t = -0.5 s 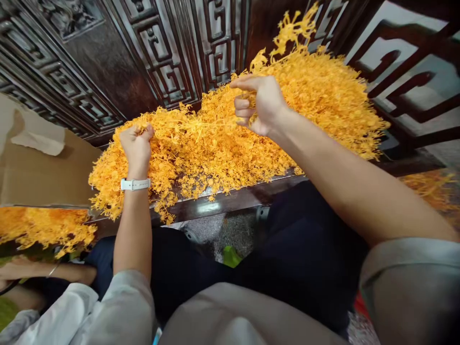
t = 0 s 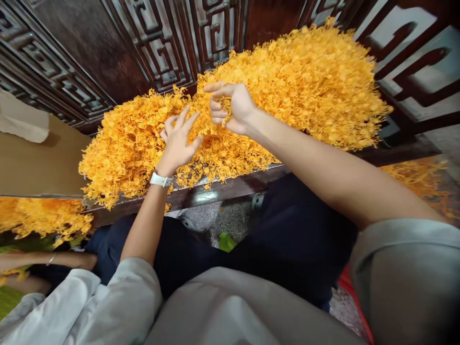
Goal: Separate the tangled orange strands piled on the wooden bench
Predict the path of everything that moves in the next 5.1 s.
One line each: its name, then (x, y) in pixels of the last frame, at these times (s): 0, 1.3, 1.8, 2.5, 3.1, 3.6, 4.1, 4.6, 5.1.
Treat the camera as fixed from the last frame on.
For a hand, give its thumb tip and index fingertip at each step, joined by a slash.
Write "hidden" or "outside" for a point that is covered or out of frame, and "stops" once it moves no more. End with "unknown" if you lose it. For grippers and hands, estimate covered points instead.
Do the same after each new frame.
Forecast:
branched orange strand sprig: (224, 105) (262, 84) (288, 88) (324, 93) (300, 98) (272, 117) (238, 118) (206, 145) (170, 135)
left hand: (204, 135)/(198, 113) outside/(20, 84) unknown
right hand: (206, 85)/(211, 88) (242, 86)/(238, 91) unknown

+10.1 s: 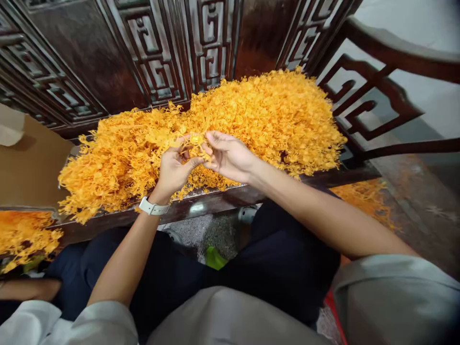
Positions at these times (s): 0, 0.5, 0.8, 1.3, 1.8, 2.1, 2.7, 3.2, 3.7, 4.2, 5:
branched orange strand sprig: (195, 146) (160, 151) (172, 150) (167, 156) (190, 144) (159, 146) (170, 142) (180, 149) (165, 141) (184, 146) (184, 153)
left hand: (207, 157)/(197, 142) (182, 150)/(177, 154) (189, 147)/(183, 153) (181, 151)/(175, 157) (194, 147)/(185, 146) (163, 151)/(152, 148) (187, 139)/(170, 144) (189, 145)/(178, 145) (172, 134)/(161, 142) (197, 138)/(185, 142) (205, 147)/(206, 156)
right hand: (204, 134)/(214, 141) (271, 83)/(281, 88) (225, 115)/(224, 107) (250, 77)/(251, 72) (195, 143)/(198, 148) (195, 173)/(197, 183) (200, 155)/(199, 117) (197, 156)/(199, 159) (218, 138)/(218, 117) (220, 119)/(227, 126) (206, 140)/(206, 138)

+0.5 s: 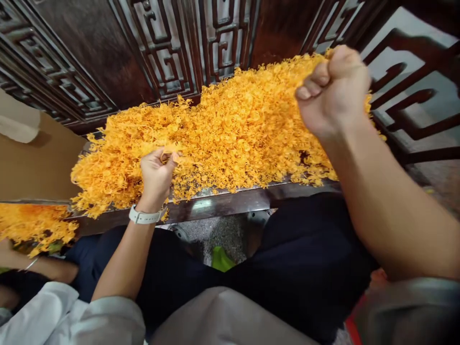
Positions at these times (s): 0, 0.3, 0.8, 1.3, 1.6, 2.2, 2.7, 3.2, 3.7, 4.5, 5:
branched orange strand sprig: (165, 152) (178, 152) (172, 158) (196, 146) (165, 146) (176, 144) (186, 151) (171, 141) (191, 147) (190, 156) (208, 135)
left hand: (188, 151)/(183, 156) (196, 149)/(189, 155) (188, 153)/(181, 158) (202, 148)/(192, 147) (169, 151)/(158, 148) (193, 140)/(176, 145) (196, 146)/(184, 146) (178, 133)/(167, 142) (205, 138)/(191, 142) (214, 149)/(214, 159) (205, 146)/(208, 160)
right hand: (295, 72)/(308, 78) (238, 112)/(236, 103) (271, 67)/(272, 60) (202, 146)/(205, 150) (200, 182)/(203, 192) (207, 159)/(208, 116) (204, 161)/(207, 162) (229, 140)/(229, 115) (231, 118)/(240, 126) (214, 143)/(215, 139) (240, 86)/(244, 96)

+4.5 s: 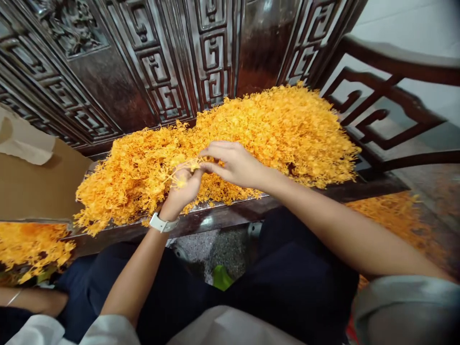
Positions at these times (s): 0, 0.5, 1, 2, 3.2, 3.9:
branched orange strand sprig: (185, 171) (201, 153) (169, 164) (167, 168) (182, 164) (198, 156)
left hand: (206, 165)/(207, 173) (198, 162)/(201, 174) (185, 162)/(189, 171) (177, 164)/(177, 174) (182, 160)/(179, 175) (187, 161)/(185, 172)
right hand: (205, 159)/(206, 156) (224, 115)/(228, 122) (230, 130)/(238, 107) (255, 111)/(265, 81) (248, 105)/(247, 102) (218, 132)/(228, 139)

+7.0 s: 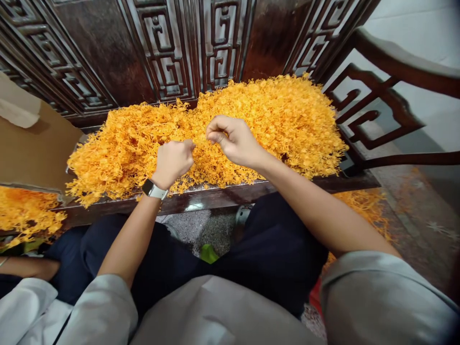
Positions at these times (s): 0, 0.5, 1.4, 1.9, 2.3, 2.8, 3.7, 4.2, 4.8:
branched orange strand sprig: (199, 143) (165, 100) (124, 106) (87, 96) (28, 116) (148, 101) (188, 101) (190, 126) (148, 78)
left hand: (192, 148)/(189, 153) (164, 116)/(166, 135) (145, 100)/(140, 84) (103, 90)/(79, 74) (56, 102)/(31, 81) (187, 114)/(185, 107) (190, 121)/(183, 125) (205, 130)/(189, 135) (168, 103)/(163, 110)
right hand: (206, 134)/(207, 143) (249, 91)/(254, 87) (192, 153)/(215, 158) (208, 163)/(229, 163) (229, 127)/(235, 108) (190, 129)/(190, 138) (242, 108)/(250, 82) (192, 131)/(202, 134) (215, 110)/(213, 111)

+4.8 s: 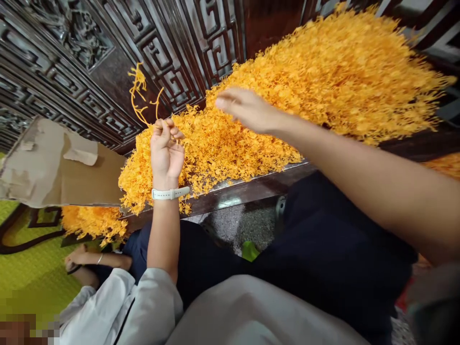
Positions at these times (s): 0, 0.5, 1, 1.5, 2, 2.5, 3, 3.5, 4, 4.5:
branched orange strand sprig: (145, 103) (178, 105) (142, 98) (167, 114) (127, 120) (156, 119) (159, 102) (185, 128) (159, 118) (220, 146)
left hand: (167, 117)/(165, 125) (182, 129)/(169, 131) (158, 122)/(149, 121) (157, 133)/(150, 133) (130, 137)/(125, 138) (154, 134)/(149, 133) (168, 122)/(180, 123) (180, 129)/(178, 137) (151, 126)/(160, 132) (242, 165)/(236, 176)
right hand: (211, 107)/(213, 108) (234, 51)/(231, 68) (232, 71)/(233, 75) (196, 178)/(210, 174) (226, 81)/(226, 81) (205, 234)/(214, 238) (185, 143)/(196, 149) (193, 194)/(205, 194) (195, 123)/(201, 140) (198, 127)/(214, 145)

